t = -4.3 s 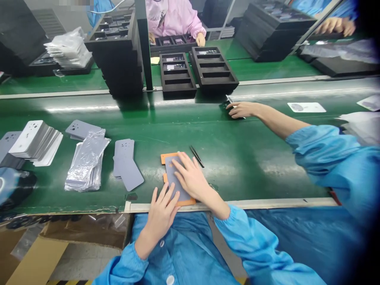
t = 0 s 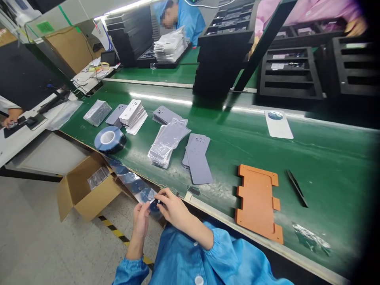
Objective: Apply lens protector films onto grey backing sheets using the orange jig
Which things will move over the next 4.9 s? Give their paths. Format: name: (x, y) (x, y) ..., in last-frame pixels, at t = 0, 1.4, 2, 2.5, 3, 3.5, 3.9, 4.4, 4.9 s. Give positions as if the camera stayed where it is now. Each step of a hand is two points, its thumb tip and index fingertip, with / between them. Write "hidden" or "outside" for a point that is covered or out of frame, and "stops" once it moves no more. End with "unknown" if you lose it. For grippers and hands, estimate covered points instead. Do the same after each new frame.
grey backing sheet with white reverse: (199, 165) (199, 165) (199, 165) (199, 165) (199, 165) (199, 165) (201, 167) (236, 177) (266, 202)
round black lens protector film: (154, 205) (275, 196) (269, 183) (269, 183) (271, 184) (268, 184) (271, 185) (271, 185) hidden
clear carrier strip of lens film roll: (132, 181) (131, 174) stops
left hand: (150, 200)/(151, 199) (264, 194)/(252, 191) (259, 180)/(249, 175) (256, 181)/(251, 176) (258, 182)/(252, 176) (252, 179)/(249, 175) (215, 184)/(212, 165) (231, 201)/(266, 198) (270, 244)/(287, 228)
right hand: (160, 206)/(153, 199) (281, 198)/(272, 192) (279, 185)/(273, 177) (278, 186)/(273, 177) (278, 183)/(276, 180) (280, 189)/(273, 179) (287, 186)/(279, 178) (305, 185)/(284, 181) (294, 190)/(284, 173)

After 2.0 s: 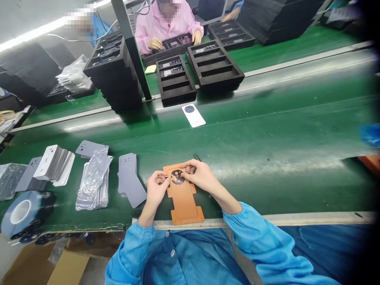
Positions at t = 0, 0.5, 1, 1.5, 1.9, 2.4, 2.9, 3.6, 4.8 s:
grey backing sheet with white reverse: (135, 190) (135, 190) (135, 190) (135, 190) (135, 188) (144, 193) (182, 195) (182, 194) (174, 192)
left hand: (171, 178)/(167, 176) (171, 179)/(168, 176) (172, 179)/(168, 176) (168, 179)/(166, 176) (147, 199)/(138, 184) (140, 220)/(150, 208) (193, 227)/(195, 208) (189, 220)/(194, 205) (191, 220)/(194, 207)
right hand: (184, 174)/(181, 168) (185, 175)/(181, 169) (182, 173)/(182, 170) (187, 176)/(182, 170) (188, 172)/(184, 168) (183, 174)/(180, 173) (184, 179)/(177, 167) (182, 181)/(177, 167) (162, 193)/(168, 174)

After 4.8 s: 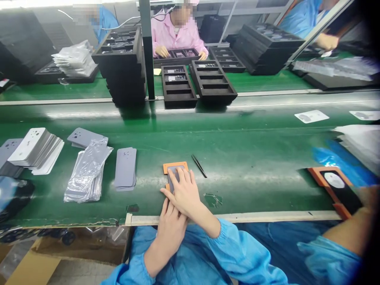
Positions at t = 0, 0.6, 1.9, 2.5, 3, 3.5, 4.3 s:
grey backing sheet with white reverse: (177, 186) (179, 189) (173, 122) (193, 120) stops
round black lens protector film: hidden hidden hidden hidden hidden (92, 255) (111, 245)
clear carrier strip of lens film roll: (47, 237) (47, 237) (35, 242) (49, 231) (46, 248) (43, 254) (33, 246)
left hand: (187, 215)/(191, 202) (175, 215)/(168, 195) (53, 256)/(56, 256) (65, 228)/(65, 228) (75, 245)/(83, 245) (84, 256)/(91, 248) (90, 242)/(103, 256)
right hand: (162, 188)/(169, 170) (179, 201)/(178, 183) (166, 128)/(169, 125) (157, 159)/(161, 153) (101, 254)/(96, 251) (96, 258)/(82, 252) (128, 237)/(118, 248)

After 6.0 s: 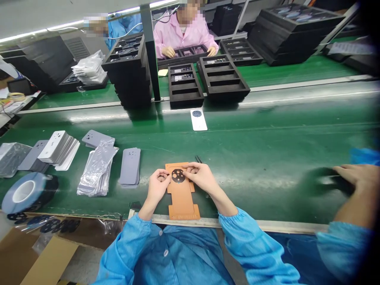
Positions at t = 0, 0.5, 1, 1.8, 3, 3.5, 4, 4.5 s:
grey backing sheet with white reverse: (130, 165) (130, 165) (130, 165) (130, 165) (180, 187) stops
left hand: (173, 176)/(168, 174) (173, 176)/(169, 174) (173, 177)/(168, 175) (173, 178)/(169, 176) (184, 219)/(189, 205) (182, 218)/(189, 206) stops
right hand: (182, 173)/(181, 169) (183, 172)/(184, 168) (183, 172)/(185, 168) (188, 176)/(186, 169) (183, 175)/(179, 161) (182, 177)/(175, 167) (169, 200)/(171, 180) (168, 186)/(172, 172)

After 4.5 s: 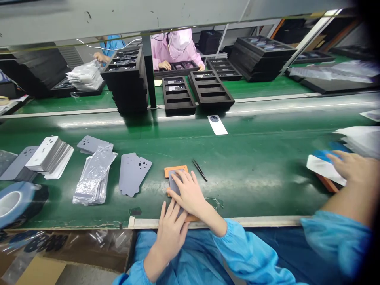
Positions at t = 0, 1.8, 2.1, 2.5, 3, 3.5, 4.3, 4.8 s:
grey backing sheet with white reverse: (179, 191) hidden (185, 126) stops
round black lens protector film: hidden hidden hidden (83, 258) (96, 246) (125, 233) (161, 205) (179, 176)
clear carrier strip of lens film roll: (45, 241) (33, 242) (43, 235) (57, 248) (54, 244) (75, 239) (107, 205) (107, 205)
left hand: (183, 220)/(190, 207) (39, 253)/(38, 253) (54, 237)/(54, 236) (69, 249)/(84, 243) (92, 243)/(103, 241) (112, 228)/(124, 246) (154, 200)/(157, 204) (161, 189)/(163, 185)

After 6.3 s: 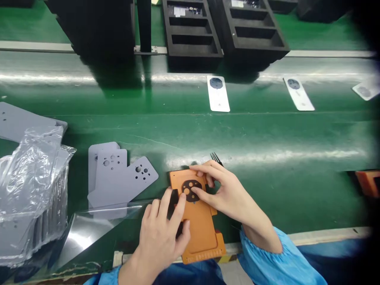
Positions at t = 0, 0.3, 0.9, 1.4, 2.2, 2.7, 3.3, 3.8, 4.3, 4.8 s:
grey backing sheet: (135, 179) (135, 179) (135, 179) (135, 179) (135, 179) (135, 179) (135, 179) (132, 182) (188, 199) (208, 230)
round black lens protector film: (192, 191) (194, 190) (201, 202) (202, 204) (196, 202) (192, 203) (190, 206) (191, 212) (191, 212) hidden
left hand: (183, 220)/(184, 195) (183, 220)/(183, 194) (181, 221)/(185, 197) (182, 222)/(185, 198) (181, 221)/(183, 197) (181, 222)/(182, 198) (180, 225)/(181, 199) (160, 247)/(165, 236) (163, 258)/(165, 235) (191, 267)/(186, 247)
right hand: (197, 186)/(188, 170) (197, 185)/(188, 170) (204, 192)/(197, 170) (201, 187)/(195, 170) (196, 180)/(194, 171) (202, 194)/(193, 169) (191, 180)/(196, 177) (144, 194)/(136, 164) (210, 194)/(198, 175) (207, 214)/(191, 208)

